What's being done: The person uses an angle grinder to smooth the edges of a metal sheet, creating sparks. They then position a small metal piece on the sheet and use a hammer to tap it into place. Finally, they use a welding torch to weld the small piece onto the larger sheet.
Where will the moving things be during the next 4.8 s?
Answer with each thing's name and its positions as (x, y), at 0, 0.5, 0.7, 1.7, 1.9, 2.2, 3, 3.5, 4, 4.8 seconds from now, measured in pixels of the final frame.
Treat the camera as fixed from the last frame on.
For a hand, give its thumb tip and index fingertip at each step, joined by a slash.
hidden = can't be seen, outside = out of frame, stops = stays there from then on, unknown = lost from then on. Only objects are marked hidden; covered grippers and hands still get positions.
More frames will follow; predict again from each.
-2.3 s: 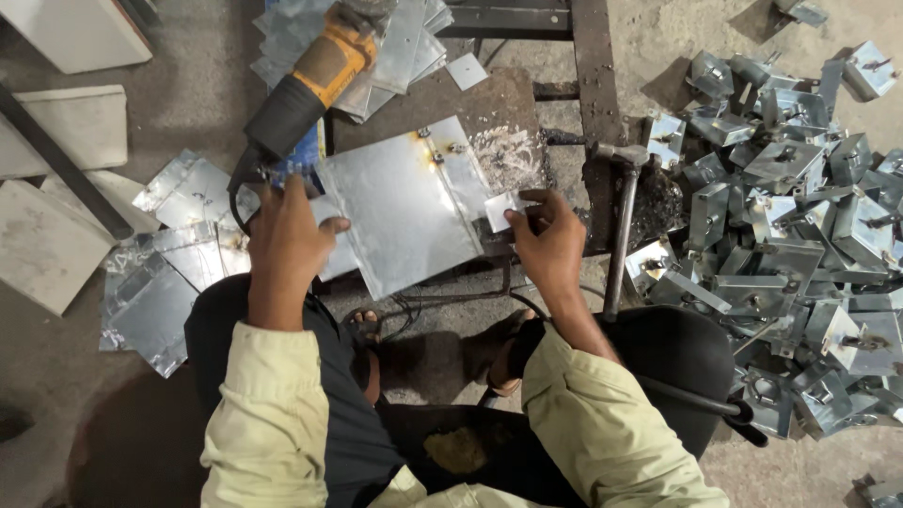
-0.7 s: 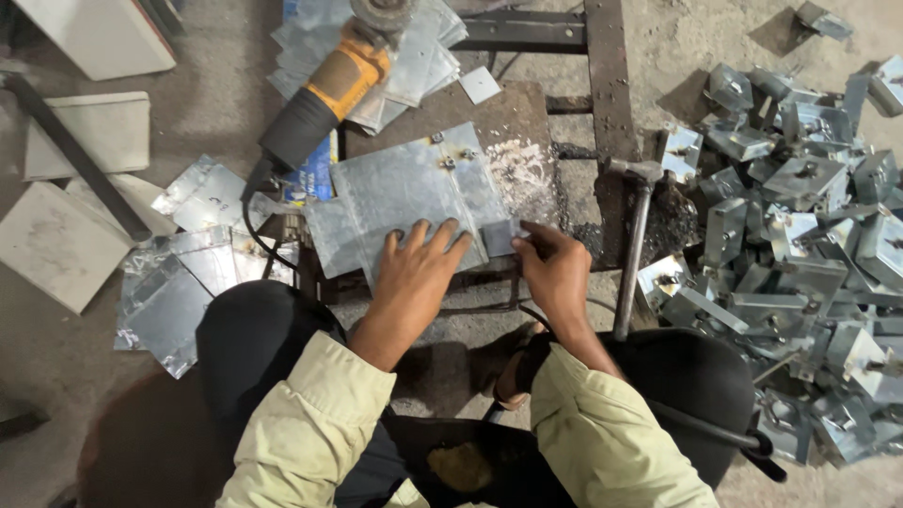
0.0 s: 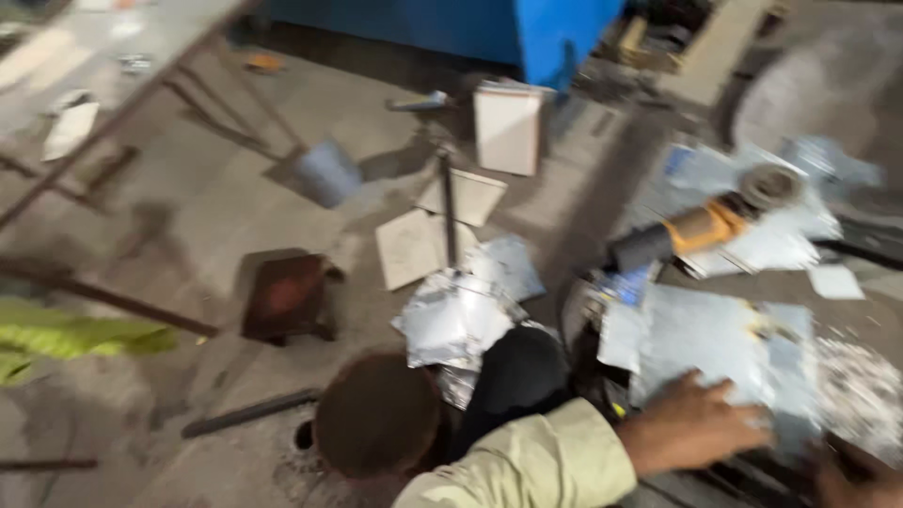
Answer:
left hand: (733, 447)/(763, 439) (736, 447)/(756, 439) (733, 458)/(739, 456) (734, 446)/(762, 443) (737, 449)/(765, 444) (735, 449)/(761, 446) (736, 449)/(763, 442) (729, 450)/(759, 441) (742, 466)/(768, 442) (746, 475)/(768, 444)
right hand: (801, 439)/(821, 439) (798, 459)/(823, 450) (777, 475)/(799, 453) (811, 467)/(826, 456) (806, 467)/(825, 458) (814, 469)/(827, 463) (814, 470)/(825, 463) (807, 466)/(819, 458) stops

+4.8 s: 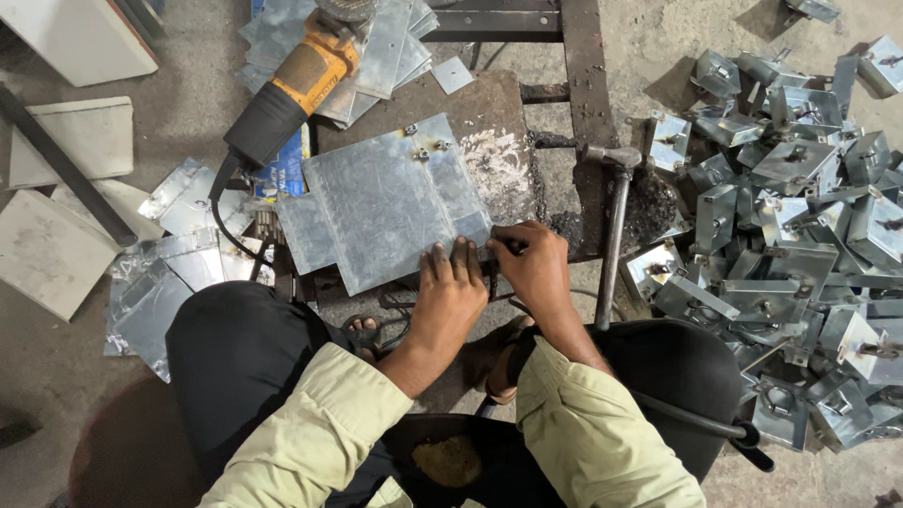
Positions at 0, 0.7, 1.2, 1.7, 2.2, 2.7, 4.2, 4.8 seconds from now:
black welding electrode holder with cable: (755, 453) (755, 453) (755, 453) (755, 453) (846, 432) (714, 327) (513, 332) (522, 330)
left hand: (465, 277)/(466, 242) (466, 283)/(471, 242) (466, 283)/(472, 243) (457, 278)/(469, 239) (458, 277)/(467, 240) (452, 275)/(467, 237) (489, 287)/(475, 264) (484, 283)/(475, 257)
right hand: (493, 241)/(498, 229) (492, 238)/(496, 226) (514, 241)/(523, 214) (781, 452)/(718, 477) (820, 406)/(798, 388) (644, 323)/(757, 309) (494, 368)/(539, 309) (498, 367)/(548, 312)

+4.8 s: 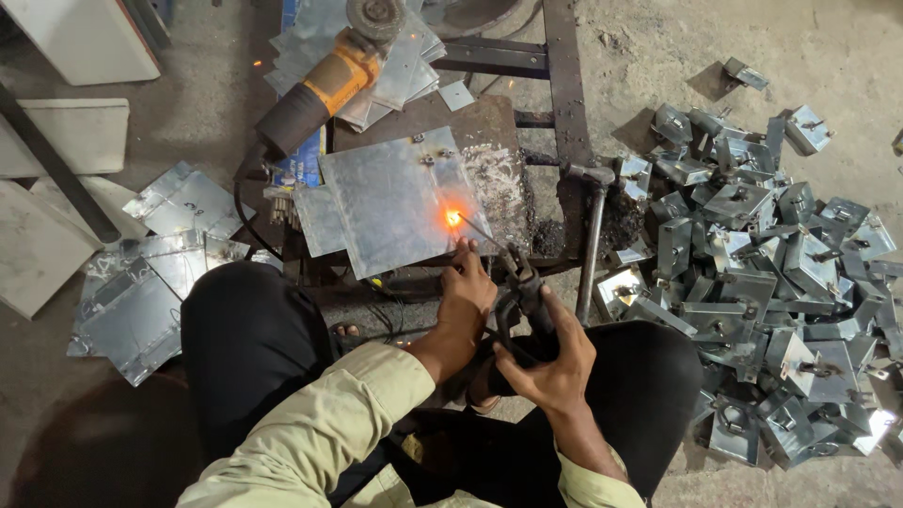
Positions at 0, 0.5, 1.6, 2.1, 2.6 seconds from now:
black welding electrode holder with cable: (531, 299) (526, 295) (562, 282) (533, 294) (528, 293)
left hand: (477, 284)/(469, 261) (482, 284)/(469, 262) (458, 282)/(461, 265) (475, 280)/(470, 254) (481, 283)/(471, 260)
right hand: (503, 343)/(549, 288) (501, 342)/(545, 284) (549, 308)/(581, 268) (503, 339)/(552, 285) (501, 340)/(547, 282)

